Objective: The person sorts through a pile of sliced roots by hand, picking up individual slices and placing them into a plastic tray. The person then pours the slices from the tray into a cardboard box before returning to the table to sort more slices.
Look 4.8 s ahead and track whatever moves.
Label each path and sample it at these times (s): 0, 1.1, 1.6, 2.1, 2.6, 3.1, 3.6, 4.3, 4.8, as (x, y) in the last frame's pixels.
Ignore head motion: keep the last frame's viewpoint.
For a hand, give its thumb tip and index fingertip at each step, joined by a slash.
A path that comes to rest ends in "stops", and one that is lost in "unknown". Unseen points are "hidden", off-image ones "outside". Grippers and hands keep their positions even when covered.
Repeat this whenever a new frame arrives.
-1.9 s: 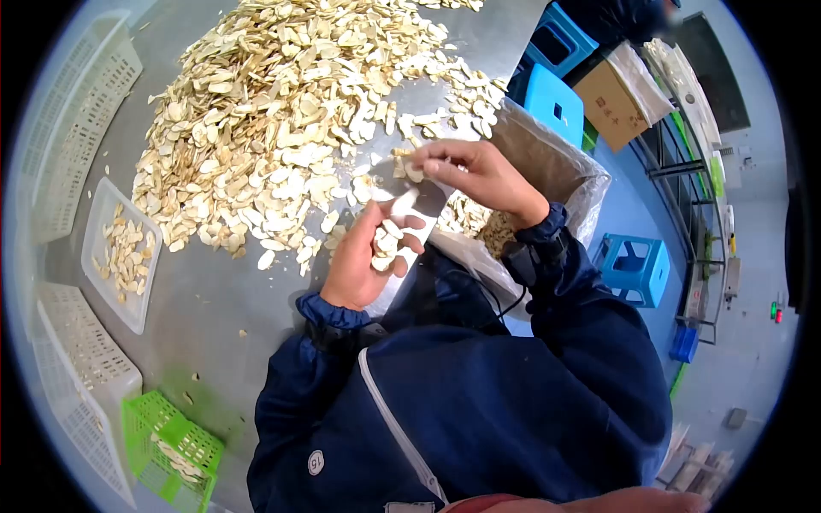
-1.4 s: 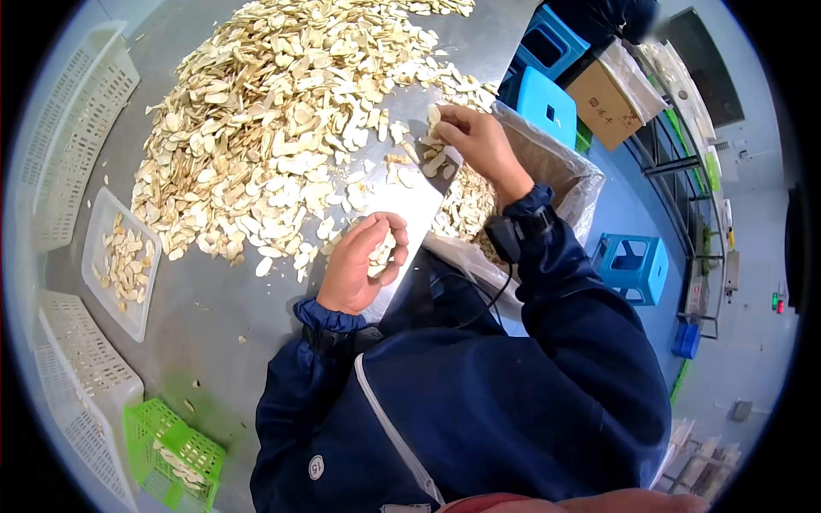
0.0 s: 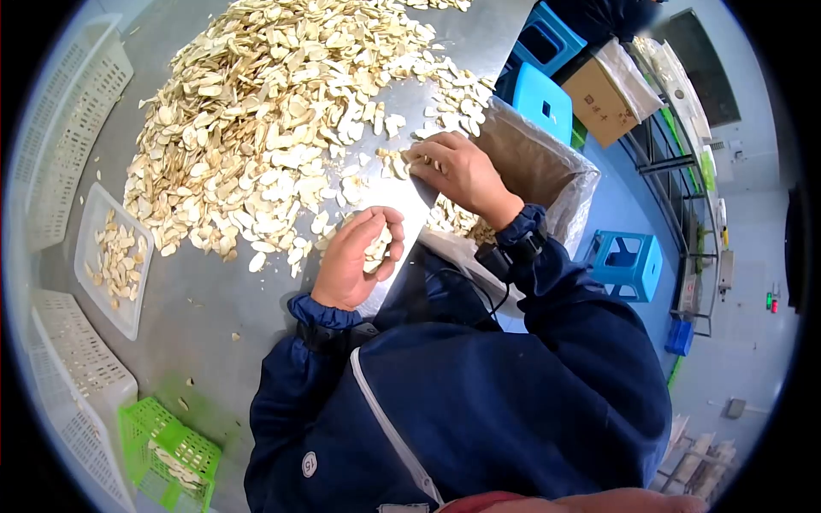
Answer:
handful of pale root slices: (376, 248) (378, 248) (378, 250) (387, 258) (402, 281) (392, 268) stops
left hand: (379, 216)/(396, 219) (380, 219)/(399, 219) (382, 222)/(402, 225) (391, 227)/(410, 233) (416, 260)/(428, 271) (401, 246)/(417, 252) (399, 242)/(415, 248) (397, 238)/(414, 246) (395, 235)/(414, 245)
right hand: (419, 168)/(417, 152) (454, 108)/(448, 100) (437, 91)/(440, 90) (263, 190)/(262, 179) (341, 226)/(313, 215) (355, 142)/(340, 124) (344, 145)/(334, 128) (362, 172)/(353, 159) (368, 186)/(354, 176)

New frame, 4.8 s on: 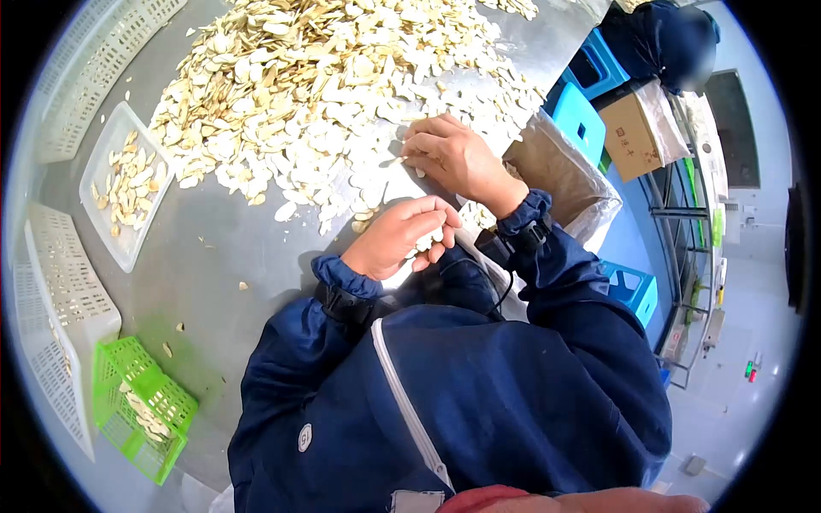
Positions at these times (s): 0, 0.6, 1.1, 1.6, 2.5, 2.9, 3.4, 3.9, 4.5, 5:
handful of pale root slices: (427, 239) (413, 221) (405, 210) (405, 203) (410, 228) (409, 221) (414, 217) (413, 219) (410, 214) (409, 213)
left hand: (441, 211)/(455, 226) (410, 175)/(440, 197) (387, 163)/(426, 179) (384, 163)/(430, 167) (421, 200)/(438, 192) (420, 184)/(435, 206) (420, 187)/(437, 202) (418, 183)/(436, 203) (392, 162)/(439, 178) (400, 168)/(430, 195)
right hand: (419, 159)/(409, 146) (440, 128)/(438, 107) (461, 112)/(442, 116) (462, 152)/(455, 150) (317, 166)/(314, 157) (467, 104)/(462, 90) (495, 138)/(485, 125) (463, 139)/(462, 128) (452, 152)/(447, 135) (410, 75)/(413, 49)

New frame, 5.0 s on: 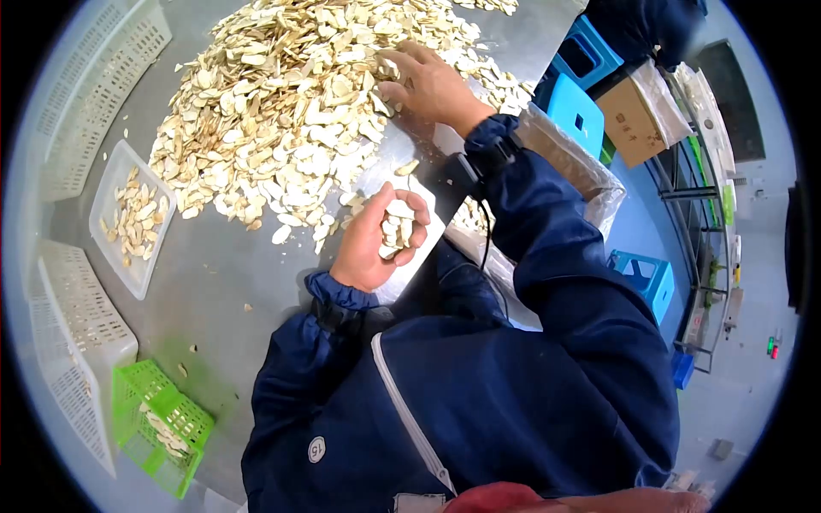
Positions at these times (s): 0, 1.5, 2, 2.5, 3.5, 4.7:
handful of pale root slices: (396, 227) (402, 232) (403, 229) (406, 244) (402, 239) (403, 237)
left hand: (384, 184)/(416, 207) (401, 193)/(422, 209) (395, 189)/(424, 199) (413, 202)/(430, 223) (408, 197)/(425, 219) (408, 197)/(425, 217)
right hand: (387, 89)/(388, 62) (424, 161)/(424, 148) (444, 182)/(438, 161) (409, 187)/(397, 173) (380, 139)/(369, 115) (426, 130)/(425, 120)

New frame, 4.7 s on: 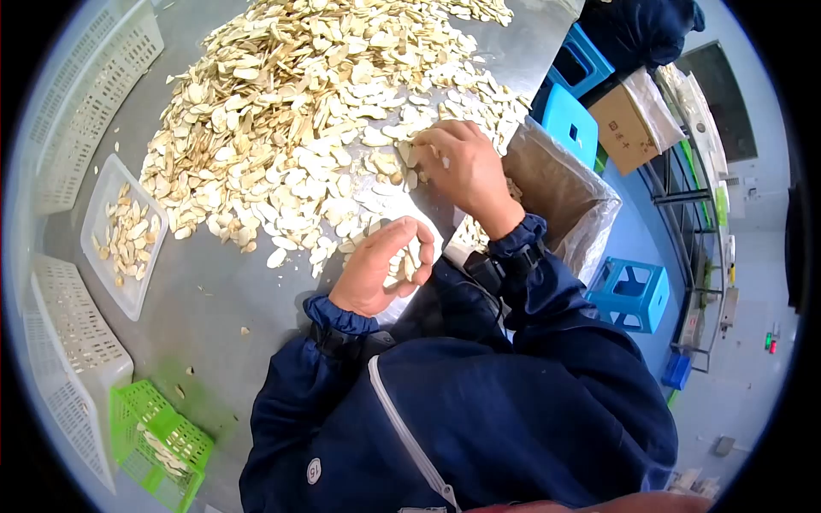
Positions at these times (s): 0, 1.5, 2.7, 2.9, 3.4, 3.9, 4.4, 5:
long pale root slice: hidden hidden hidden hidden hidden hidden (443, 177) (451, 143)
left hand: (408, 220)/(425, 240) (406, 220)/(423, 237) (394, 214)/(420, 223) (392, 213)/(427, 218) (374, 201)/(429, 208) (384, 207)/(423, 211) (395, 212)/(417, 217) (386, 206)/(417, 212)
right hand: (425, 149)/(423, 139) (428, 184)/(422, 170) (462, 139)/(455, 129) (451, 137)/(454, 128) (444, 139)/(454, 134) (490, 156)/(483, 142) (442, 181)/(443, 166) (459, 156)/(454, 148)

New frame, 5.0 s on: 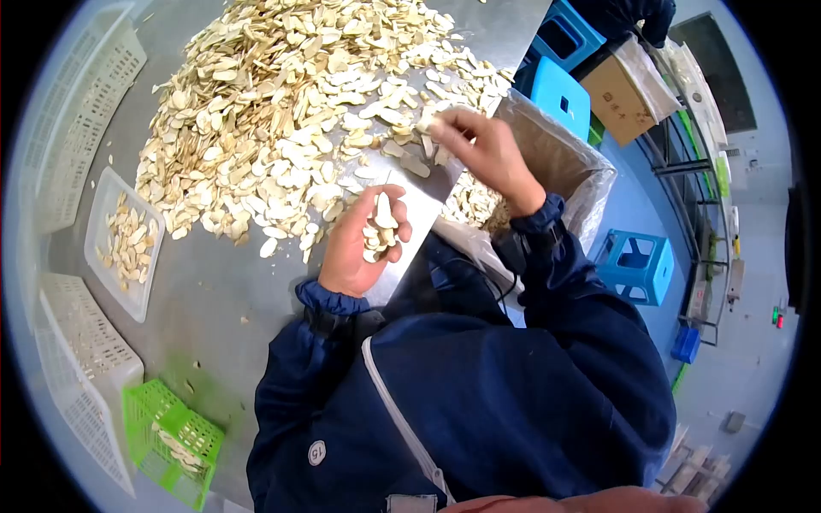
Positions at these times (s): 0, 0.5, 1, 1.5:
long pale root slice: (427, 121) (382, 223) (380, 230) (379, 232)
right hand: (435, 133)/(430, 126) (468, 150)/(464, 138) (447, 123)/(453, 113) (442, 126)/(448, 119)

